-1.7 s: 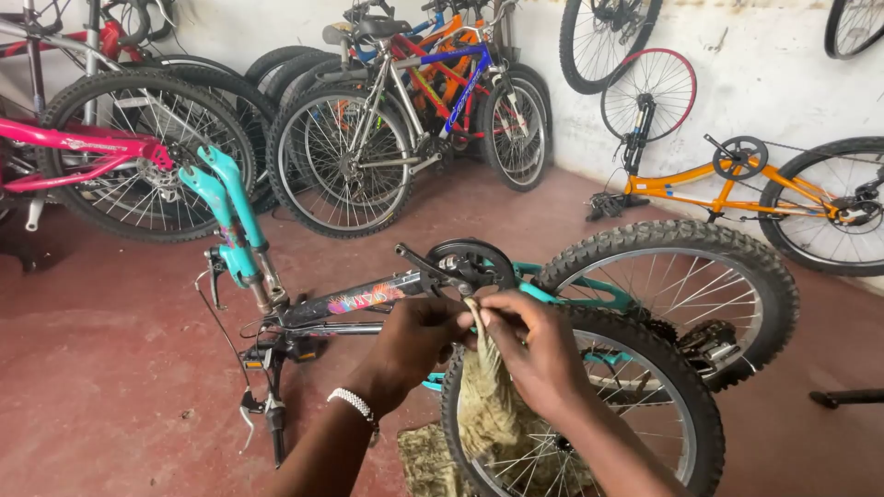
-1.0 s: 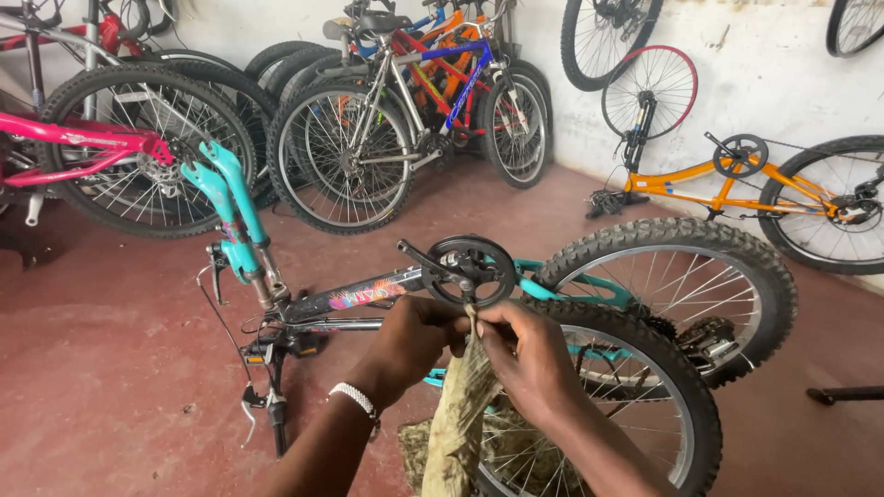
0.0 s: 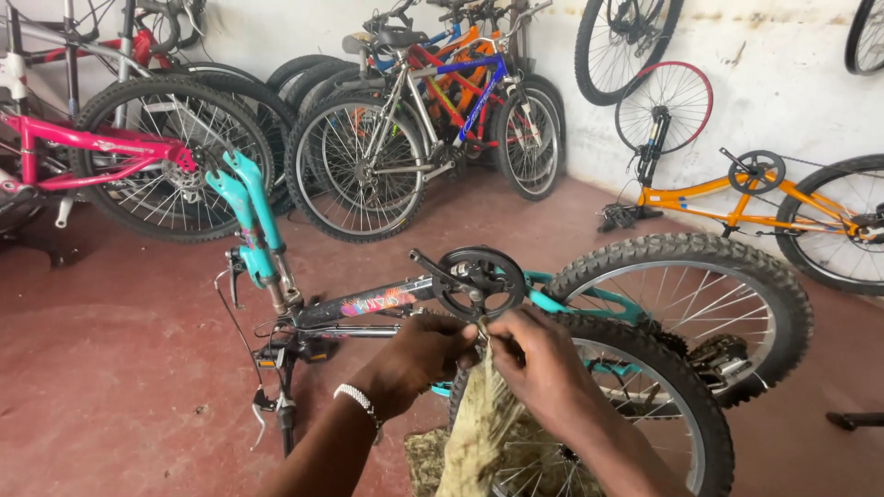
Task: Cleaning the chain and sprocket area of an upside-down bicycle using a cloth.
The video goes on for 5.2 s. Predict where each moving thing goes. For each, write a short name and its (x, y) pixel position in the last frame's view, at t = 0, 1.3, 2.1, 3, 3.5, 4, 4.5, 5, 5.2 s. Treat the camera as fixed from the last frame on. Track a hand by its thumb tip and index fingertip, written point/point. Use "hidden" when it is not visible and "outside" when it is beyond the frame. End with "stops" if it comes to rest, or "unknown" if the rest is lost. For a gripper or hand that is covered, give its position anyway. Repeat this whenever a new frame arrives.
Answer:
dirty beige cloth rag: (478, 425) (472, 413) (479, 438) (502, 439) (480, 446) (508, 451) (468, 437) (485, 417) (490, 408)
metal wheel axle with cone nuts: (474, 340) (460, 361) (483, 368) (483, 364) (492, 368) (483, 346) (483, 358) (478, 349) (480, 347)
left hand: (482, 328)/(477, 354) (461, 308)/(466, 305) (488, 318)/(495, 311) (487, 333)/(485, 310) (499, 333)/(506, 319) (481, 348)/(491, 334) (490, 333)/(492, 320) (487, 324)/(495, 308) (484, 316)/(483, 300)
right hand: (499, 351)/(495, 346) (511, 317)/(511, 317) (497, 316)/(495, 307) (504, 319)/(506, 306) (499, 318)/(498, 307) (493, 338)/(489, 327) (502, 320)/(504, 313) (508, 317)/(507, 312) (520, 311)/(516, 309)

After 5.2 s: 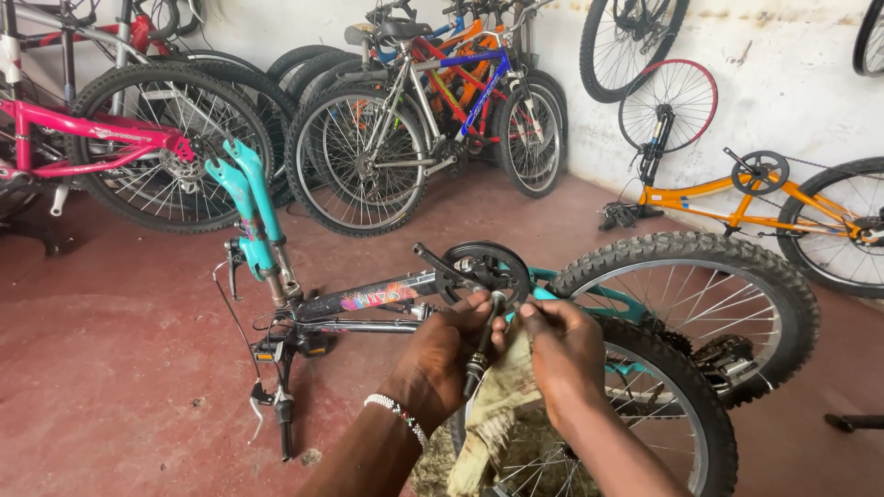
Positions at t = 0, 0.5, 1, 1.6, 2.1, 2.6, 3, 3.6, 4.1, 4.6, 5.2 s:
dirty beige cloth rag: (495, 407) (507, 442) (508, 448) (522, 442) (511, 450) (529, 424) (513, 403) (498, 431) (496, 427) (488, 435) (516, 430)
metal wheel axle with cone nuts: (485, 345) (452, 324) (442, 313) (463, 377) (497, 323) (482, 335) (487, 324) (479, 328) (478, 327) (486, 331) (524, 329)
left hand: (489, 313)/(489, 296) (442, 292)/(429, 266) (432, 291)/(422, 268) (470, 341)/(464, 356) (514, 319)/(511, 318) (490, 309)/(492, 321) (487, 309)/(501, 319) (474, 334)/(486, 343) (470, 324)/(475, 341) (479, 332)/(482, 350) (519, 348)/(532, 351)
right hand: (527, 309)/(523, 306) (459, 337)/(457, 364) (459, 355)/(451, 360) (509, 310)/(511, 306) (517, 305)/(510, 303) (529, 324)/(518, 314) (508, 320)/(503, 303) (507, 336)/(487, 316) (498, 337)/(492, 333) (498, 327)/(494, 333) (539, 310)/(542, 317)

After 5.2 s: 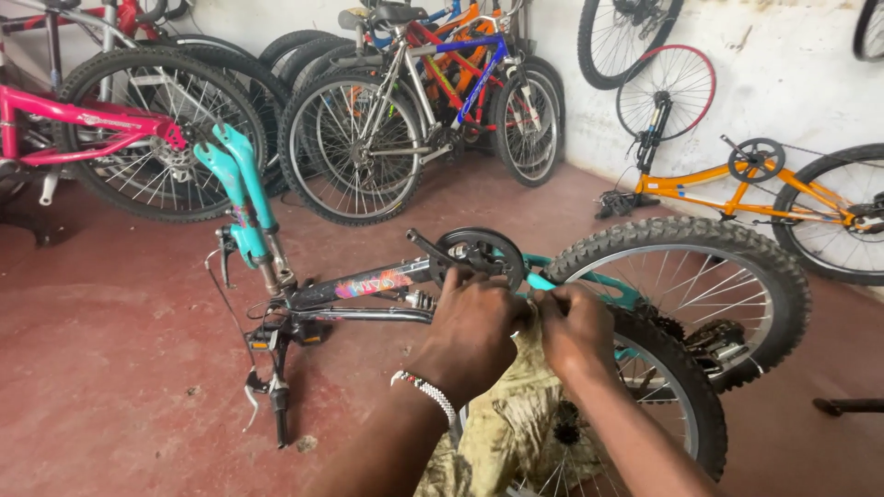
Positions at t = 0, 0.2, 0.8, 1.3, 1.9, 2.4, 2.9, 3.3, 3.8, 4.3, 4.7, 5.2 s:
dirty beige cloth rag: (508, 411) (521, 388) (503, 395) (467, 408) (477, 403) (462, 413) (510, 399) (522, 385) (473, 399) (504, 397) (463, 417) (492, 431)
metal wheel axle with cone nuts: (517, 311) (504, 304) (489, 304) (488, 302) (484, 311) (483, 317) (500, 323) (494, 308) (493, 303) (492, 313) (493, 317) (517, 313)
left hand: (511, 330)/(524, 333) (503, 309)/(511, 305) (483, 307)/(492, 324) (493, 310)/(490, 308) (480, 322)/(478, 312) (479, 335)/(482, 333) (495, 330)/(498, 328) (502, 309)/(500, 305) (508, 308)/(505, 316) (494, 321)/(499, 321) (496, 328)/(501, 324) (502, 340)/(504, 354)
right hand: (532, 293)/(536, 300) (571, 272)/(571, 268) (504, 303)/(503, 297) (504, 302)/(495, 301) (495, 321)/(494, 307) (495, 314)/(497, 317) (545, 283)/(549, 282) (515, 295)/(510, 285) (509, 300)/(507, 289) (507, 318)/(505, 300) (502, 320)/(505, 311) (525, 314)/(522, 315)

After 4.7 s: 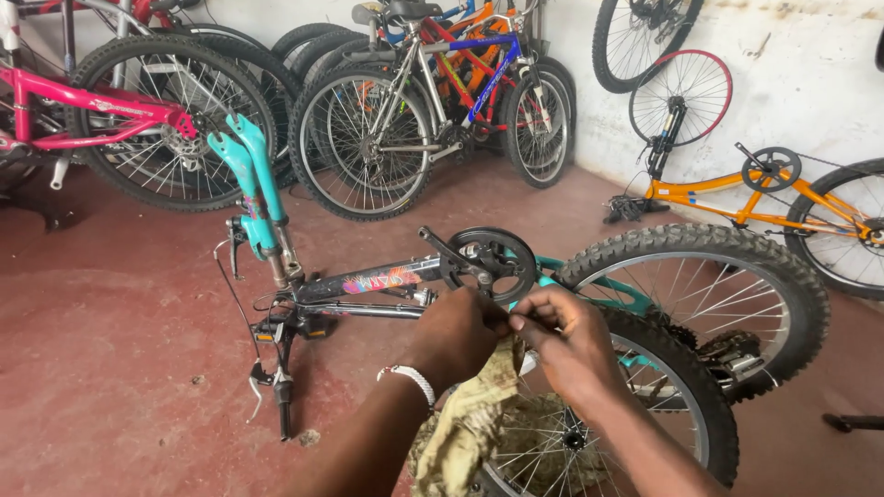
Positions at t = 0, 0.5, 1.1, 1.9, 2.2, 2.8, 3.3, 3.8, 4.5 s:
dirty beige cloth rag: (470, 421) (497, 436) (515, 385) (490, 403) (488, 399) (496, 443) (552, 403) (528, 422) (549, 416)
metal wheel axle with cone nuts: (503, 320) (527, 317) (508, 306) (500, 306) (500, 310) (531, 317) (496, 306) (511, 313) (504, 318)
left hand: (505, 332)/(510, 327) (511, 344)/(513, 359) (505, 308)/(506, 310) (506, 309)/(512, 309) (512, 312)/(506, 307) (517, 349)/(521, 338) (511, 316)/(508, 304) (523, 302)/(516, 294) (508, 312)/(514, 291)
right hand: (511, 323)/(515, 315) (534, 318)/(531, 319) (526, 297)/(526, 288) (519, 305)/(517, 298) (519, 299)/(507, 277) (524, 313)/(525, 320) (600, 299)/(585, 299) (547, 276)/(538, 280) (539, 285)/(537, 284)

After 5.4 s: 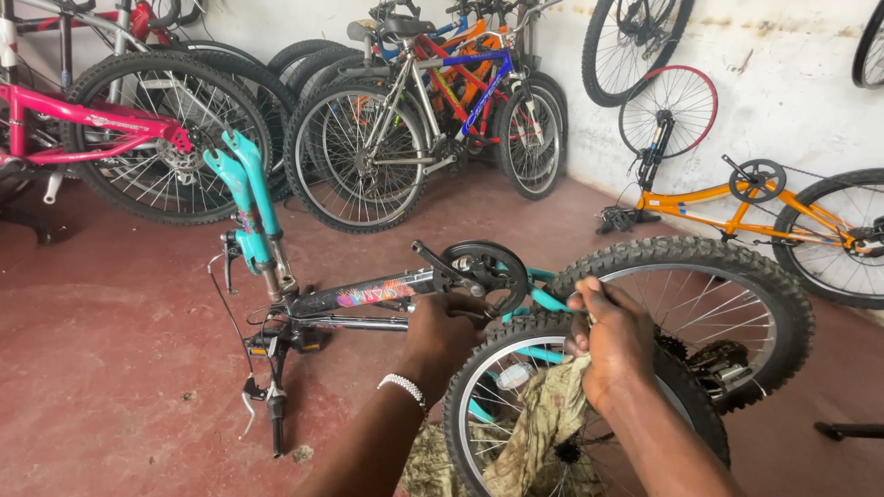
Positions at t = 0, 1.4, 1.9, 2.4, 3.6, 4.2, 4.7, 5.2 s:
dirty beige cloth rag: (541, 421) (524, 398) (502, 406) (495, 399) (458, 424) (474, 435) (451, 416) (479, 432)
metal wheel axle with cone nuts: (472, 315) (486, 314) (490, 326) (483, 327) (455, 301) (460, 298) (458, 295) (469, 296)
left hand: (478, 330)/(491, 307) (489, 315)/(489, 311) (498, 315)/(496, 311) (490, 318)/(489, 314) (421, 274)/(439, 293) (429, 267)/(436, 300) (430, 265)/(431, 293) (460, 263)/(452, 295)
right hand: (593, 283)/(579, 286) (530, 304)/(525, 288) (519, 304)/(520, 294) (508, 315)/(501, 306) (486, 329)/(486, 338) (491, 324)/(493, 327) (493, 319)/(493, 338) (501, 317)/(524, 296)

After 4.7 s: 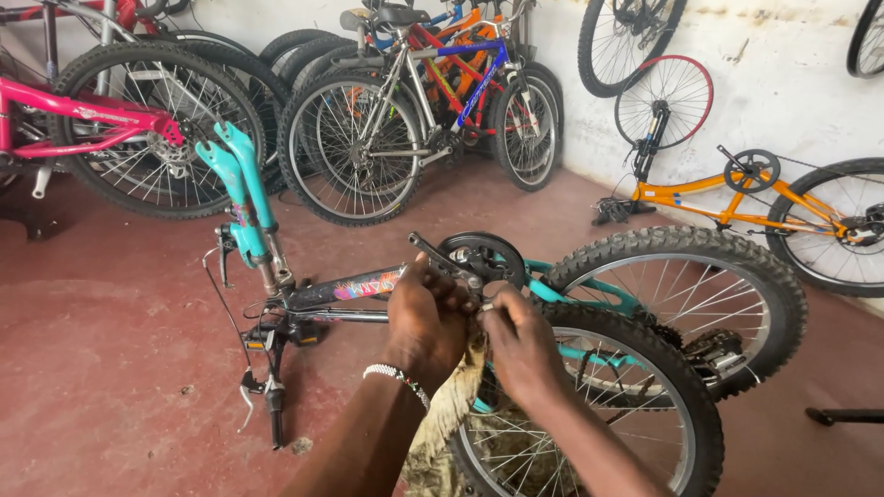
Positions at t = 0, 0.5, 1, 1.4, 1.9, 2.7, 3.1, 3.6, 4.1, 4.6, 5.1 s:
dirty beige cloth rag: (449, 407) (477, 423) (466, 400) (492, 383) (490, 408) (513, 366) (456, 402) (490, 386) (468, 401) (516, 397) (504, 380)
metal wheel axle with cone nuts: (456, 287) (466, 288) (467, 283) (468, 277) (471, 277) (471, 277) (476, 276) (454, 277) (451, 277) (462, 272) (457, 289)
left hand: (427, 257)/(428, 286) (458, 255)/(449, 287) (491, 278)/(483, 281) (486, 272)/(477, 287) (492, 281)/(491, 295) (466, 269)/(480, 265) (469, 253)/(472, 280) (476, 255)/(467, 275) (490, 271)/(470, 283) (505, 272)/(489, 284) (492, 267)/(498, 290)
right hand: (491, 311)/(490, 330) (498, 309)/(522, 288) (518, 296)/(514, 301) (503, 306)/(507, 329) (519, 312)/(519, 335) (512, 294)/(512, 278) (501, 302)/(495, 296) (504, 297)/(507, 286) (501, 309)/(492, 329) (582, 302)/(557, 298) (512, 279)/(512, 285)

